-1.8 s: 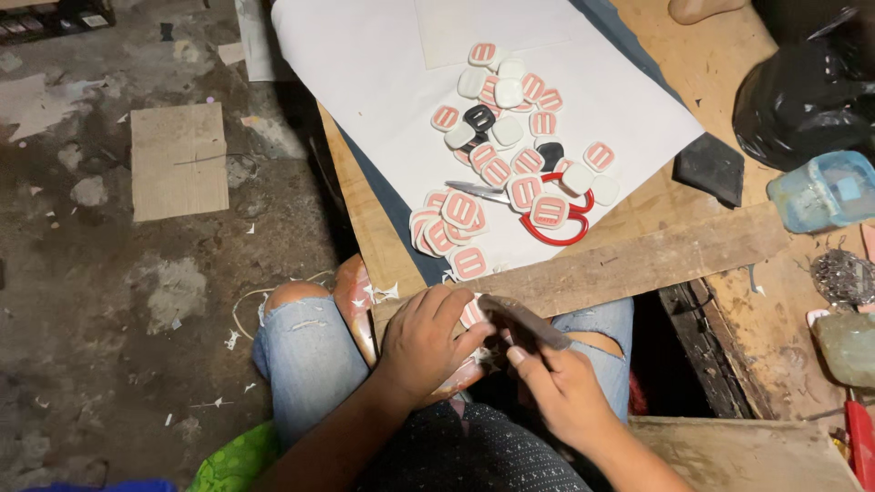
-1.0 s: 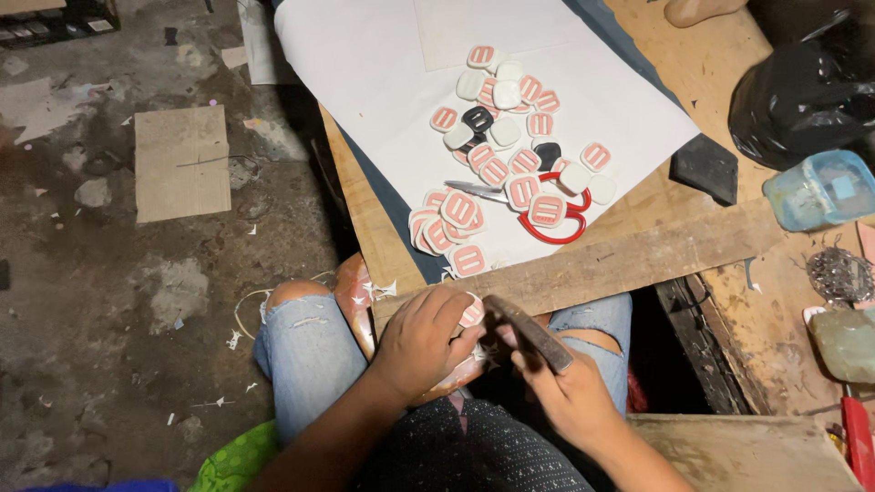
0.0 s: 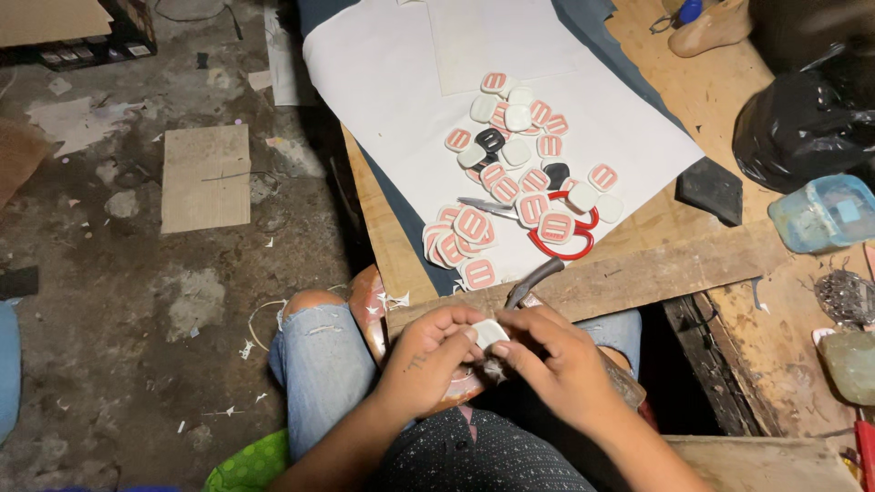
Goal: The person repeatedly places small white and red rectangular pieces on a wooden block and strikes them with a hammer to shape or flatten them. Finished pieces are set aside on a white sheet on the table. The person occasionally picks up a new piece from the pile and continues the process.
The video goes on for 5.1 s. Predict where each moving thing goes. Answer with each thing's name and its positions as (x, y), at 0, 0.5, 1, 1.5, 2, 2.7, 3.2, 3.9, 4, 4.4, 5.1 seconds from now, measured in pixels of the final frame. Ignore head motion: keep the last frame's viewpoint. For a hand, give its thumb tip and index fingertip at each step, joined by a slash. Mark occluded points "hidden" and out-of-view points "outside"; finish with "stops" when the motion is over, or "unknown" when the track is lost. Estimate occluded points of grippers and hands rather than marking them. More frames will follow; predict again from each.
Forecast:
white and red rounded piece: (488, 335) (552, 211) (552, 193) stops
white and red rounded piece: (472, 224) (472, 224) (470, 222) (445, 279) (437, 319) (430, 328) (438, 336) (444, 330) (439, 328) (440, 323) (446, 326)
left hand: (472, 334)/(485, 323) (448, 310)/(447, 288) (452, 313)/(450, 292) (423, 281)/(443, 279) (433, 324)/(437, 307) (439, 331)/(443, 323) (450, 345)/(450, 336) (450, 339)/(451, 322) (446, 336)/(449, 317) (440, 328)/(429, 300) (447, 334)/(453, 319)
right hand: (503, 346)/(506, 320) (561, 215)/(561, 202) (468, 244)/(485, 203) (457, 301)/(462, 279) (459, 315)/(459, 314) (461, 315)/(456, 319) (463, 319)/(461, 320) (470, 316)/(465, 325) (470, 318)/(464, 323) (473, 313)/(465, 320) (473, 310)/(468, 317)

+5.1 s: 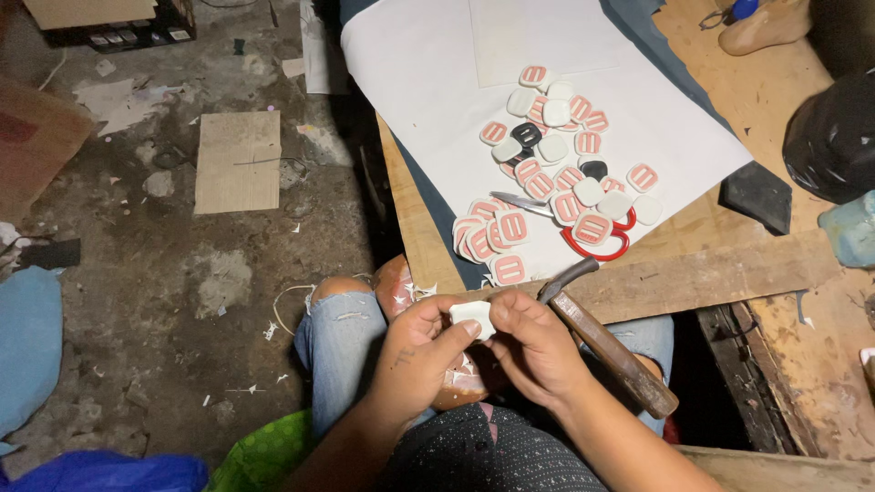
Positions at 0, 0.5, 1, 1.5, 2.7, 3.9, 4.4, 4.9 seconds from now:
wooden-handled hammer: (600, 340) (600, 340) (600, 340) (598, 328) (464, 305) (424, 266) stops
white and red rounded piece: (472, 320) (463, 334) (462, 327) (429, 326) stops
left hand: (472, 328)/(479, 313) (466, 339)/(473, 326) (445, 338)/(457, 326) (425, 333)/(407, 305) (381, 293)/(387, 280) (424, 311)/(423, 305) (422, 311)/(421, 303) (423, 316)/(425, 309)
right hand: (499, 306)/(493, 312) (494, 318)/(490, 324) (524, 326)/(517, 321) (624, 387)/(627, 324) (477, 345)/(500, 323) (454, 314)/(475, 291) stops

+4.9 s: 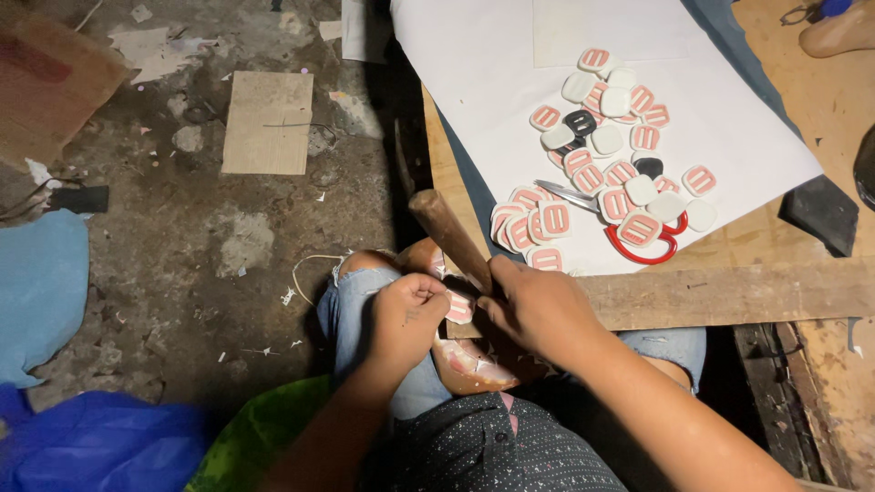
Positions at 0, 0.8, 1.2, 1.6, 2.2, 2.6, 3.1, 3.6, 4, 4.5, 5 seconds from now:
wooden-handled hammer: (461, 250) (454, 243) (459, 252) (465, 259) (470, 242) (472, 236) (474, 238) (466, 252) (455, 249) (457, 246) (465, 249)

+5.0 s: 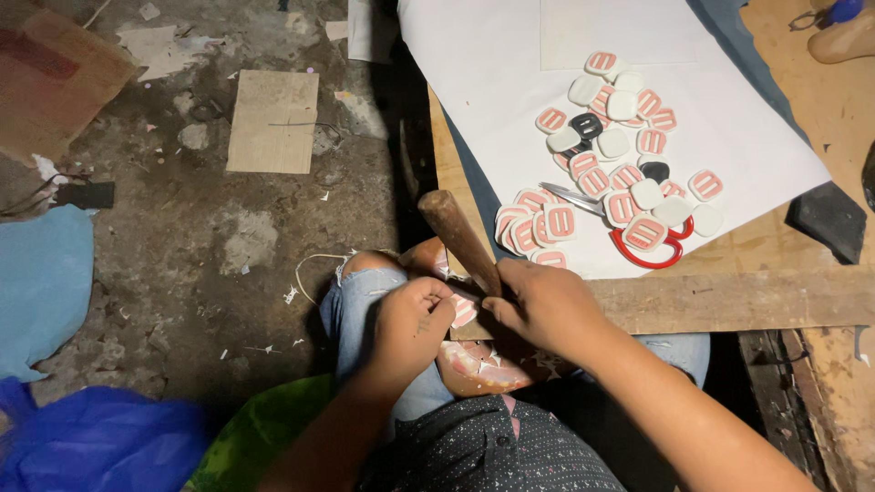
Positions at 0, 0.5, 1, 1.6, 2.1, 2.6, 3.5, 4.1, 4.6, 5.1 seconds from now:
wooden-handled hammer: (469, 250) (480, 263) (480, 261) (474, 267) (477, 267) (470, 263) (479, 271) (484, 261) (480, 267) (471, 253)

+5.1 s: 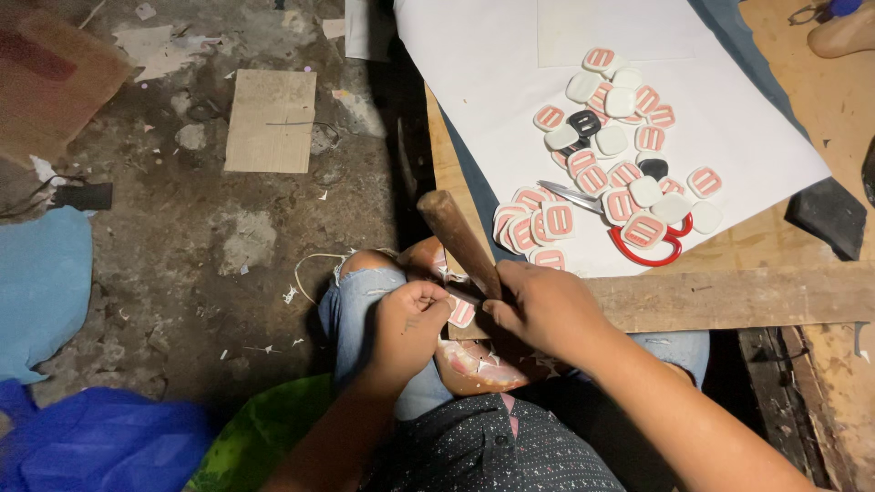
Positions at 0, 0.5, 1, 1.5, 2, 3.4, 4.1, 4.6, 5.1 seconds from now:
wooden-handled hammer: (469, 251) (471, 261) (461, 264) (454, 268) (656, 323) (580, 341) (587, 344) (585, 360) (590, 345)
white and red rounded piece: (461, 312) (462, 315) (460, 316) (462, 316) (470, 313) (522, 320) (520, 324) (505, 320) (507, 319)
left hand: (448, 302)/(453, 301) (443, 306)/(445, 299) (450, 309)/(447, 307) (449, 311)/(445, 307) (460, 312)/(457, 303) (512, 340)/(512, 324) (513, 341)/(522, 304) (518, 333)/(503, 299) (507, 339)/(507, 298)
right hand: (490, 309)/(502, 287) (495, 311)/(509, 291) (484, 312)/(500, 293) (486, 311)/(495, 290) (576, 312)/(584, 288) (561, 358)/(563, 308) (574, 358)/(568, 337) (558, 365)/(559, 320) (572, 357)/(564, 338)

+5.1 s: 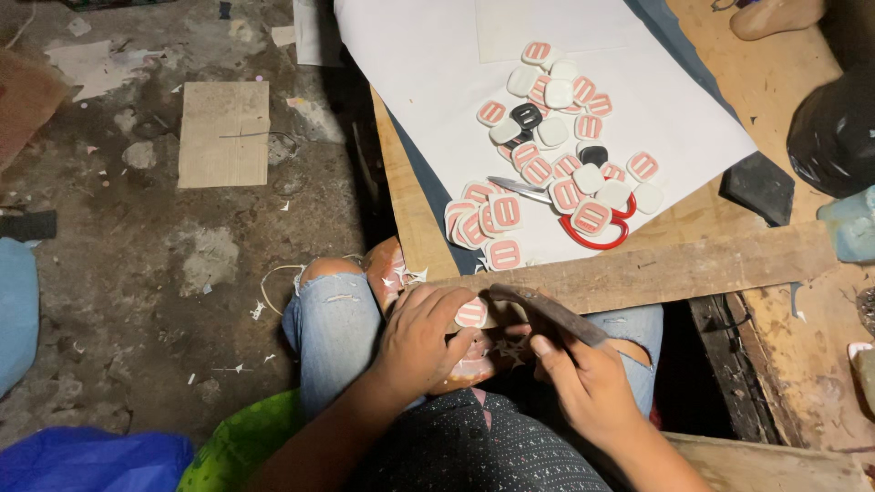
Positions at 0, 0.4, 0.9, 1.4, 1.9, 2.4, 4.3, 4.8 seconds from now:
wooden-handled hammer: (554, 331) (548, 345) (548, 344) (535, 329) (526, 298) (498, 293) (481, 279) (481, 279)
white and red rounded piece: (472, 313) (469, 314) (471, 308) (474, 306) (445, 297) (422, 284) hidden hidden
left hand: (474, 333)/(470, 292) (482, 329)/(466, 295) (475, 330)/(469, 306) (477, 328)/(466, 307) (438, 300)/(442, 287) (426, 274)/(429, 271) unknown
right hand: (537, 344)/(529, 326) (527, 354)/(525, 314) (529, 353)/(522, 315) (532, 344)/(533, 296) (526, 322)/(538, 280) (499, 311)/(506, 283) outside outside

